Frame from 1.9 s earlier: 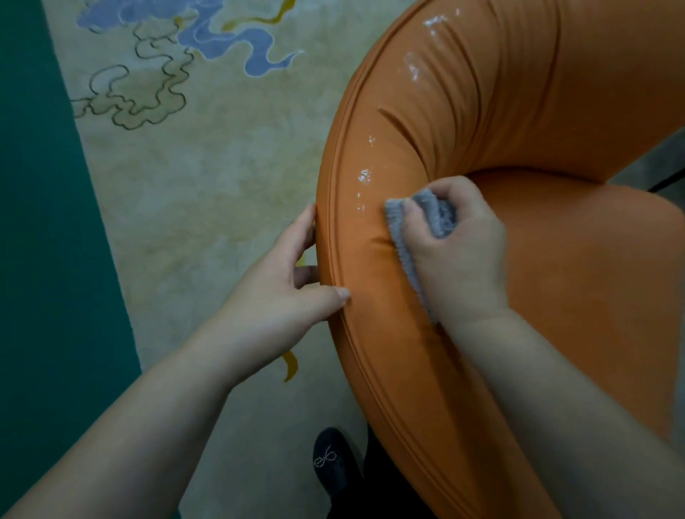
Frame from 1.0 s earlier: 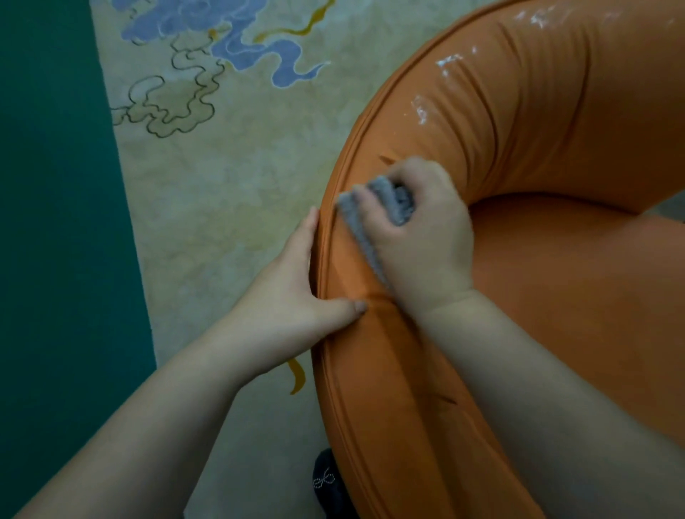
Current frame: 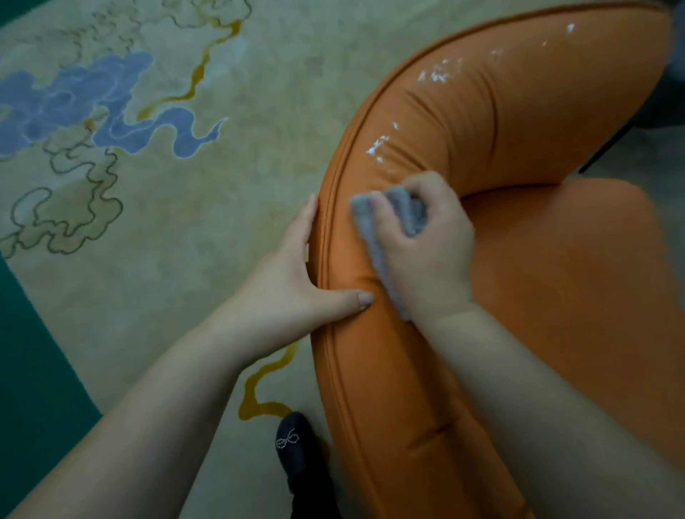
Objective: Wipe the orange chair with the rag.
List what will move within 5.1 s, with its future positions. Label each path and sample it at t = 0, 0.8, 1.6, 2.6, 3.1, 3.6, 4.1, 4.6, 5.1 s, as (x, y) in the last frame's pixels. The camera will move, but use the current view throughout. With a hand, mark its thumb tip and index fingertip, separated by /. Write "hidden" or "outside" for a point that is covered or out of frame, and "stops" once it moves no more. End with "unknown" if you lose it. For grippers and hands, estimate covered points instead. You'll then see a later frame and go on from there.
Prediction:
gray rag: (387, 222) (435, 203) (398, 113) (398, 139) (433, 132) (445, 51) (483, 44) (504, 47) (564, 37)
left hand: (375, 300)/(314, 186) (365, 216)/(341, 120) (353, 129)/(385, 78) (391, 114)/(427, 65) (387, 115)/(418, 58) (390, 82)/(439, 50) (414, 71)/(452, 41) (448, 54)/(488, 20) (494, 32)/(541, 2)
right hand: (377, 192)/(394, 201) (439, 169)/(444, 186) (391, 89)/(403, 103) (408, 112)/(415, 127) (441, 99)/(445, 120) (453, 23)/(461, 39) (487, 21)/(496, 32) (510, 18)/(516, 35) (579, 8)/(575, 30)

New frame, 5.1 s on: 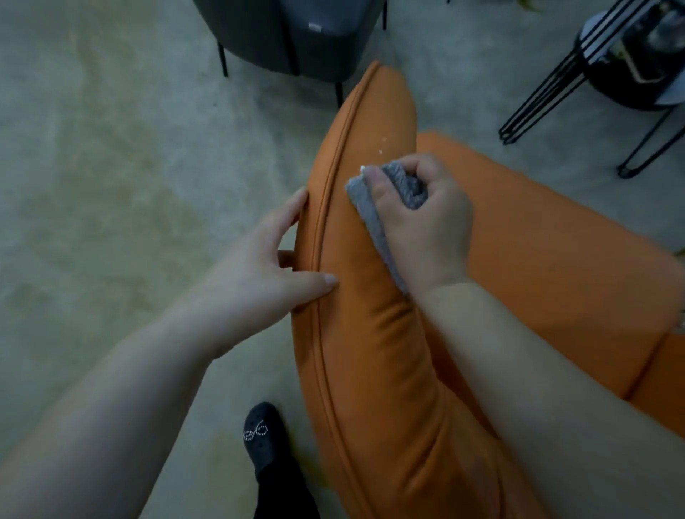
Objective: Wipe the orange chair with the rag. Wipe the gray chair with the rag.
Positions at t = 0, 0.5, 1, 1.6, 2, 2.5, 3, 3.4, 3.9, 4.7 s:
gray rag: (386, 197) (375, 185) (390, 113) (416, 100) (425, 97) (427, 117) (439, 86) outside outside outside
left hand: (342, 277)/(309, 175) (353, 245)/(319, 135) (356, 173)/(350, 83) (389, 129)/(387, 58) (389, 137)/(387, 59) (389, 124)/(393, 69) (337, 81)/(353, 42) (236, 5)/outside outside outside
right hand: (371, 166)/(384, 179) (364, 153)/(379, 167) (379, 87)/(393, 98) (410, 71)/(415, 87) (424, 76)/(429, 82) (428, 96)/(425, 112) (450, 52)/(444, 74) outside outside outside

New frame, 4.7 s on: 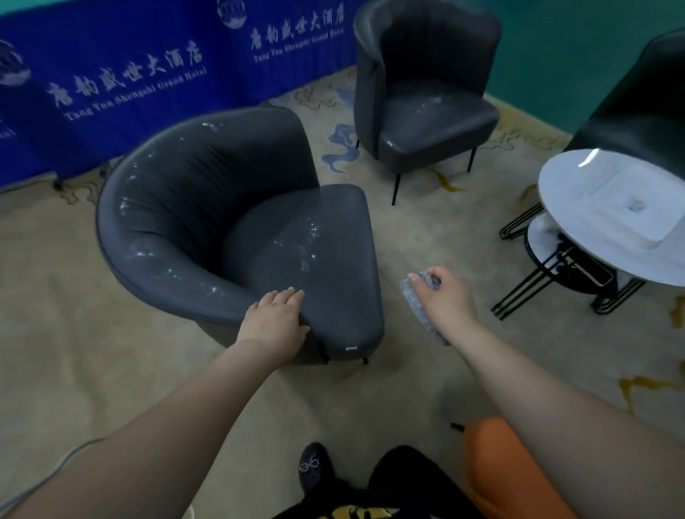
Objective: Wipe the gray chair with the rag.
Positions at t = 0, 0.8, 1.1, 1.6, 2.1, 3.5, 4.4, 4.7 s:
gray rag: (421, 297) (390, 196) (377, 195) (353, 204) (309, 181) (276, 172) (264, 210) (283, 229)
left hand: (308, 320)/(300, 282) (309, 246)/(286, 224) (314, 261)/(287, 247) (285, 278)/(260, 261) (263, 267)/(235, 252) (317, 273)/(293, 287) (304, 264)/(283, 276) (319, 278)/(302, 292)
right hand: (412, 274)/(421, 284) (379, 181)/(387, 185) (366, 180)/(371, 184) (340, 189)/(346, 191) (294, 170)/(300, 172) (263, 170)/(266, 172) (255, 211)/(255, 211) (275, 231)/(274, 229)

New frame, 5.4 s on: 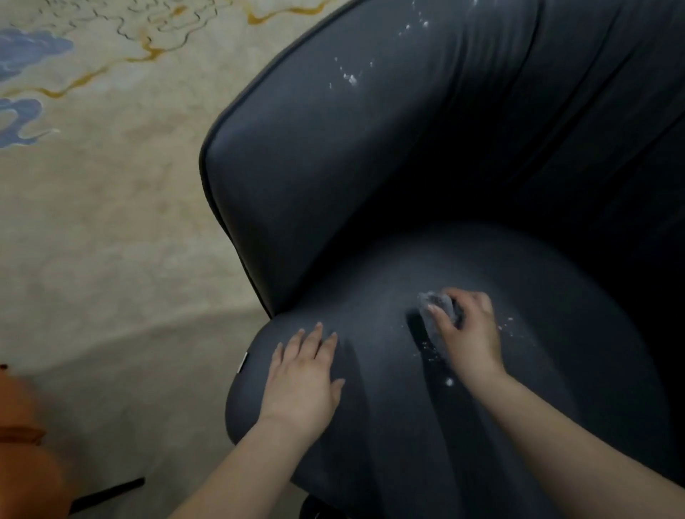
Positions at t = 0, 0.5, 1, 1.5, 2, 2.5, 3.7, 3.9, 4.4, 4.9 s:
gray rag: (438, 314) (422, 284) (381, 267) (336, 291) (444, 300) (440, 345) (524, 322) (527, 310) (525, 314) (517, 332)
left hand: (344, 368)/(335, 318) (347, 369)/(334, 322) (346, 365)/(330, 314) (346, 367)/(330, 315) (383, 389)/(369, 325) (401, 407)/(387, 335) (440, 411)/(424, 338) (441, 405)/(425, 333) (443, 394)/(427, 323) (449, 404)/(435, 330)
right hand: (430, 307)/(435, 296) (416, 293)/(417, 279) (371, 274)/(373, 261) (333, 303)/(332, 290) (434, 308)/(435, 293) (433, 356)/(440, 343) (520, 323)/(531, 318) (519, 314)/(528, 302) (519, 316)/(527, 310) (510, 340)/(509, 320)

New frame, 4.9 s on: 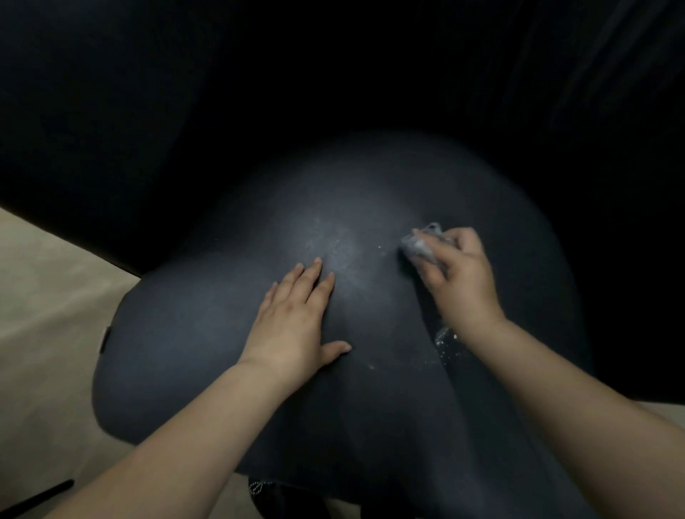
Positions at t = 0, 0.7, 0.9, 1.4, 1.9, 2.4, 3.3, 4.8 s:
gray rag: (422, 244) (455, 313) (513, 313) (485, 326) (376, 317) (357, 333) (378, 218) (155, 113)
left hand: (353, 338)/(330, 259) (361, 361)/(349, 282) (358, 360)/(347, 282) (342, 360)/(336, 284) (323, 367)/(317, 289) (315, 370)/(306, 290) (279, 330)/(252, 260) (9, 249)/outside
right hand: (414, 255)/(413, 232) (446, 323)/(449, 303) (497, 318)/(498, 293) (483, 326)/(492, 333) (371, 332)/(370, 300) (353, 354)/(351, 318) (366, 222)/(376, 214) (130, 113)/(131, 76)

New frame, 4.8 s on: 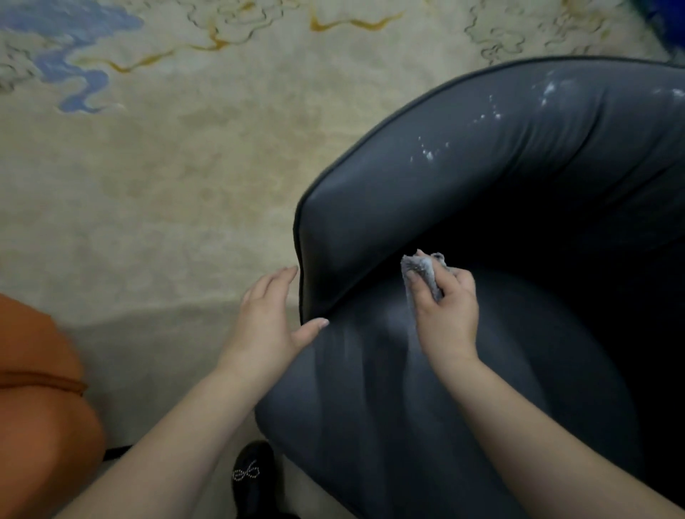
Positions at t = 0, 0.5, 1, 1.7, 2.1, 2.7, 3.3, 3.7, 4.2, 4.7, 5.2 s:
gray rag: (423, 276) (417, 236) (463, 175) (449, 136) (433, 140) (448, 122) (490, 109) (487, 102) (516, 93) (552, 100) (581, 67)
left hand: (323, 319)/(292, 262) (293, 246)/(277, 170) (345, 182)/(350, 111) (389, 165)/(420, 91) (379, 169)/(422, 92) (390, 158)/(431, 81) (408, 124)/(469, 64) (421, 119)/(482, 64) (453, 107)/(511, 58) (487, 99)/(548, 51) (506, 97)/(570, 52)
right hand: (412, 273)/(415, 252) (411, 222)/(428, 203) (458, 160)/(479, 144) (437, 123)/(465, 108) (425, 132)/(453, 118) (436, 118)/(466, 97) (487, 100)/(515, 90) (478, 91)/(507, 85) (506, 85)/(541, 74) (545, 96)/(582, 84) (566, 61)/(604, 50)

